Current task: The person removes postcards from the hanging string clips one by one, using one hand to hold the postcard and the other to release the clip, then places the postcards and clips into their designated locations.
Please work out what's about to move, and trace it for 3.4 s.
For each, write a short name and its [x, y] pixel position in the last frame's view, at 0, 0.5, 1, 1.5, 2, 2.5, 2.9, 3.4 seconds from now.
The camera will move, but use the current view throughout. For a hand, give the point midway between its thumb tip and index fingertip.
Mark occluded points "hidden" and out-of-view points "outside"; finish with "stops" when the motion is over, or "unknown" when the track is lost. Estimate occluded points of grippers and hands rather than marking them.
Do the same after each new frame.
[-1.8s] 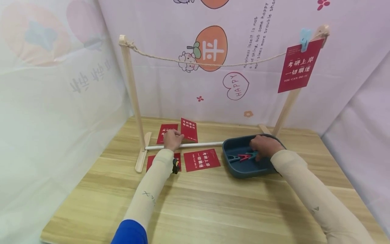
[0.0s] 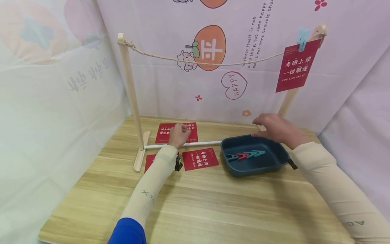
left hand: [193, 130] [202, 126] [211, 122] [221, 117] [239, 113] [256, 105] [268, 96] unknown
right hand: [256, 131] [260, 123] [265, 116] [277, 105] [292, 85] [310, 53] [319, 34] unknown

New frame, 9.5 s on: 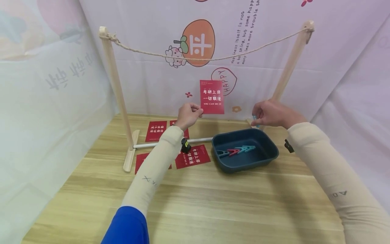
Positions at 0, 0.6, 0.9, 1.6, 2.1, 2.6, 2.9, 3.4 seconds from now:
red "YOU CAN DO IT" postcard: [212, 97] [210, 106] [206, 114] [201, 139] [193, 159] [189, 176] [188, 181] hidden
light blue clothespin: [256, 121] [255, 130] [253, 132] [253, 139] hidden hidden hidden hidden
left hand: [206, 109] [203, 120] [200, 128] [187, 145] [176, 156] [175, 168] [175, 172] unknown
right hand: [256, 122] [256, 132] [256, 137] [256, 142] [255, 145] stops

